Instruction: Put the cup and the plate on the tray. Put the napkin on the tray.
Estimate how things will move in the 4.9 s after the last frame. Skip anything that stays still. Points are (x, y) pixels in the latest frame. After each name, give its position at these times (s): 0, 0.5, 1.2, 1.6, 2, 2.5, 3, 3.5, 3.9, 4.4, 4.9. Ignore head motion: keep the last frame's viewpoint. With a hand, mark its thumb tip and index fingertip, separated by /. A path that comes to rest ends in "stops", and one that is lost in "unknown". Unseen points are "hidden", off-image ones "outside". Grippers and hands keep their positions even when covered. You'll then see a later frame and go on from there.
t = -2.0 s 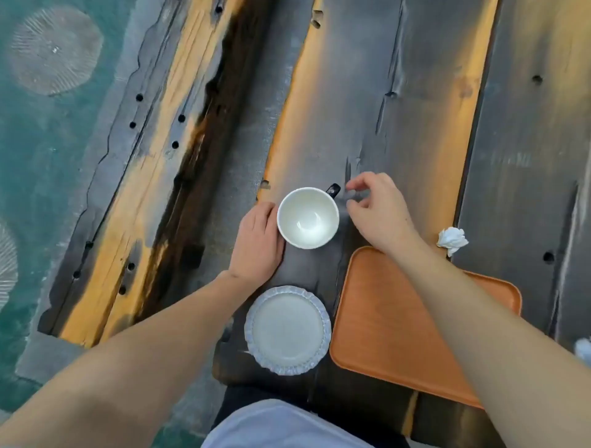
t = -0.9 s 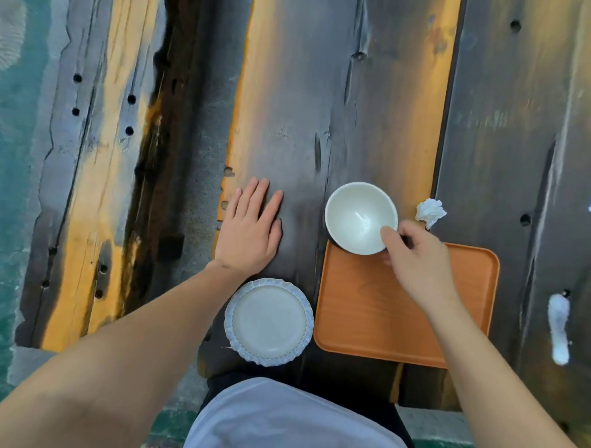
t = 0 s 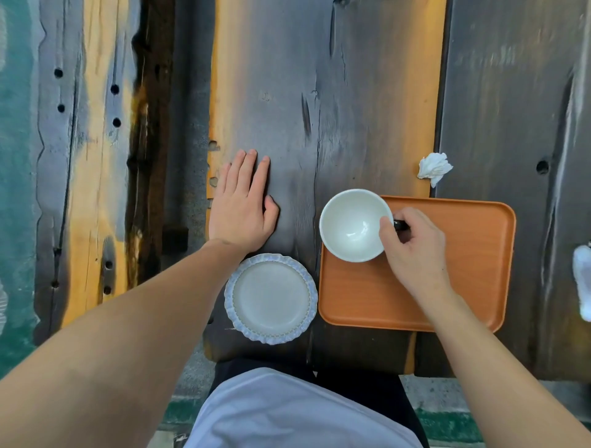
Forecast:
small plate with blue scalloped rim: (271, 298) (271, 298) (271, 298) (268, 300) (319, 307) (384, 293) (377, 288) (373, 297) stops
small crumpled white tissue: (434, 168) (434, 168) (434, 168) (434, 168) (434, 168) (434, 168) (434, 168) (434, 168) (432, 169) (426, 171) (419, 221)
left hand: (267, 193)/(260, 157) (264, 194)/(253, 158) (266, 193)/(255, 158) (265, 194)/(255, 158) (264, 195)/(254, 158) (264, 196)/(253, 159) (264, 195)/(254, 159) (326, 148)/(323, 123) stops
right hand: (385, 222)/(389, 234) (403, 222)/(426, 206) (300, 290)/(313, 276) (301, 285)/(306, 282) (360, 295)/(351, 288) (421, 270)/(412, 268) (417, 270)/(413, 259) (425, 250)/(428, 246) (428, 175)/(438, 154) (425, 174)/(426, 162) (417, 231)/(420, 214)

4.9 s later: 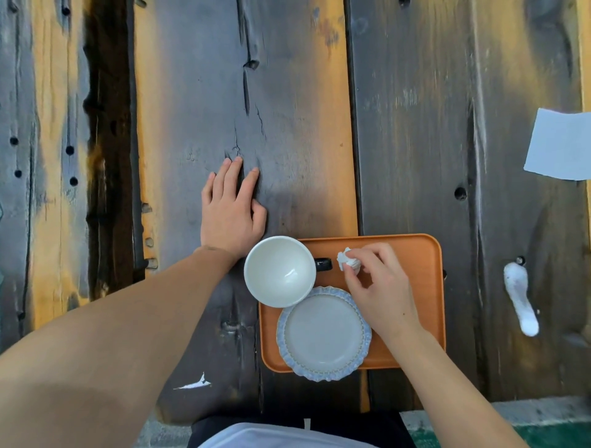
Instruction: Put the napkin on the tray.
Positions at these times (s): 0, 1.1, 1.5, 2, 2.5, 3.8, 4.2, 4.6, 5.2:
white paper napkin: (561, 145) (561, 145) (561, 145) (561, 145) (564, 146) outside outside outside outside
left hand: (253, 200)/(249, 171) (309, 164)/(300, 154) (447, 198)/(433, 169) (577, 179)/(563, 161) (590, 149)/(560, 153) outside outside outside outside
right hand: (348, 269)/(347, 253) (463, 279)/(465, 263) outside outside outside outside outside outside (573, 433)/(537, 417)

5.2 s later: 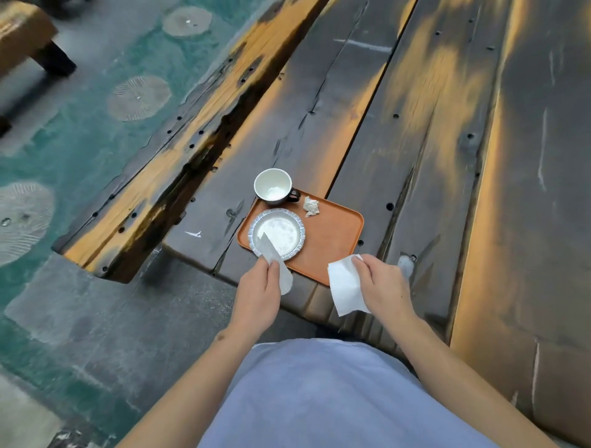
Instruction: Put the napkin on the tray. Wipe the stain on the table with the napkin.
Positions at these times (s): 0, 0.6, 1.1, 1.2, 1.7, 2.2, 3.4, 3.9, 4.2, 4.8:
white paper napkin: (276, 262) (319, 251) (344, 234) (332, 253) (328, 255) (330, 248) (319, 252) stops
white paper napkin: (348, 285) (364, 278) (342, 281) (342, 289) (351, 297) (354, 298) (341, 260) (329, 246) stops
left hand: (273, 262)/(273, 284) (318, 240)/(308, 252) (332, 233)/(328, 238) (326, 239)/(317, 250) (316, 239)/(316, 245) (322, 243)/(333, 225) (346, 178)/(347, 170) stops
right hand: (360, 256)/(355, 268) (382, 257)/(379, 261) (363, 267)/(356, 275) (363, 277)/(355, 285) (372, 285)/(365, 295) (373, 286)/(366, 295) (355, 249)/(348, 251) (340, 234)/(339, 240) (343, 244)/(352, 246) (342, 235)/(348, 239)

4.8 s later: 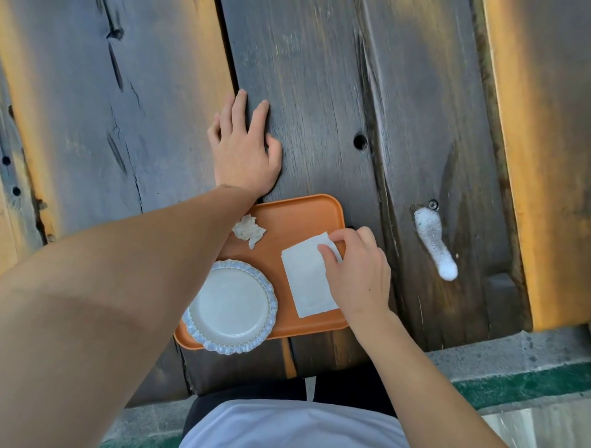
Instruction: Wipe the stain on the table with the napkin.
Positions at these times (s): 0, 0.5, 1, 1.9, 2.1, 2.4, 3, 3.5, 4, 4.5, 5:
white paper napkin: (311, 274) (315, 276) (321, 281) (443, 189) (439, 212) (442, 245) (428, 273) (475, 175) (457, 314) (470, 210) (470, 150)
left hand: (266, 137)/(259, 105) (266, 136)/(258, 106) (267, 137)/(261, 108) (358, 111)/(356, 79) (358, 112)/(357, 79) (359, 110)/(357, 79) (361, 109)/(358, 78) (359, 110)/(356, 79) stops
right hand: (321, 241)/(331, 236) (327, 247)/(330, 245) (338, 257)/(346, 262) (421, 199)/(420, 206) (417, 224)/(416, 232) (414, 259)/(416, 266) (428, 285)/(430, 281) (479, 177)/(473, 176) (460, 327)/(455, 322) (463, 224)/(468, 213) (465, 154)/(471, 145)

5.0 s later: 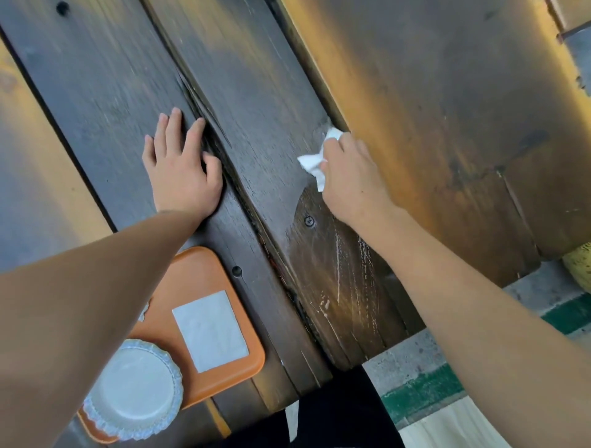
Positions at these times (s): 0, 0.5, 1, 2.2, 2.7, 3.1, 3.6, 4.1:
white paper napkin: (319, 160) (336, 294) (321, 106) (323, 111) (341, 226) (324, 121) (328, 270) (344, 127)
right hand: (321, 163)/(325, 152) (352, 305)/(348, 300) (343, 97)/(328, 98) (341, 111)/(328, 99) (369, 219)/(338, 215) (352, 123)/(331, 113) (354, 261)/(323, 254) (360, 127)/(344, 134)

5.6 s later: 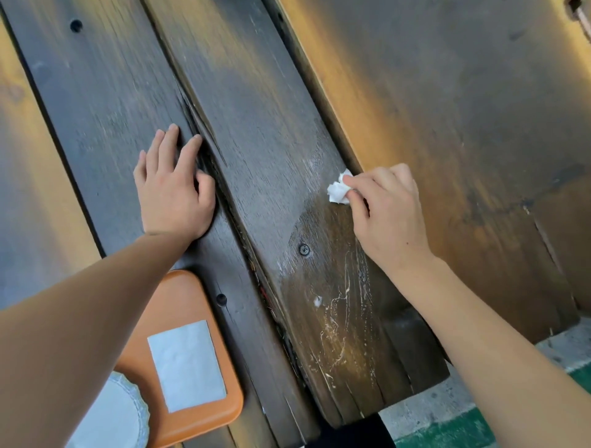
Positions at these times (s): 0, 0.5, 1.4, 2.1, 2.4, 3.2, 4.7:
white paper napkin: (340, 188) (338, 328) (301, 262) (285, 281) (330, 308) (325, 327) (301, 205)
right hand: (358, 189)/(350, 182) (356, 328)/(341, 318) (315, 262)/(314, 258) (299, 279)/(294, 271) (347, 310)/(340, 300) (320, 341)/(314, 327) (305, 206)/(298, 194)

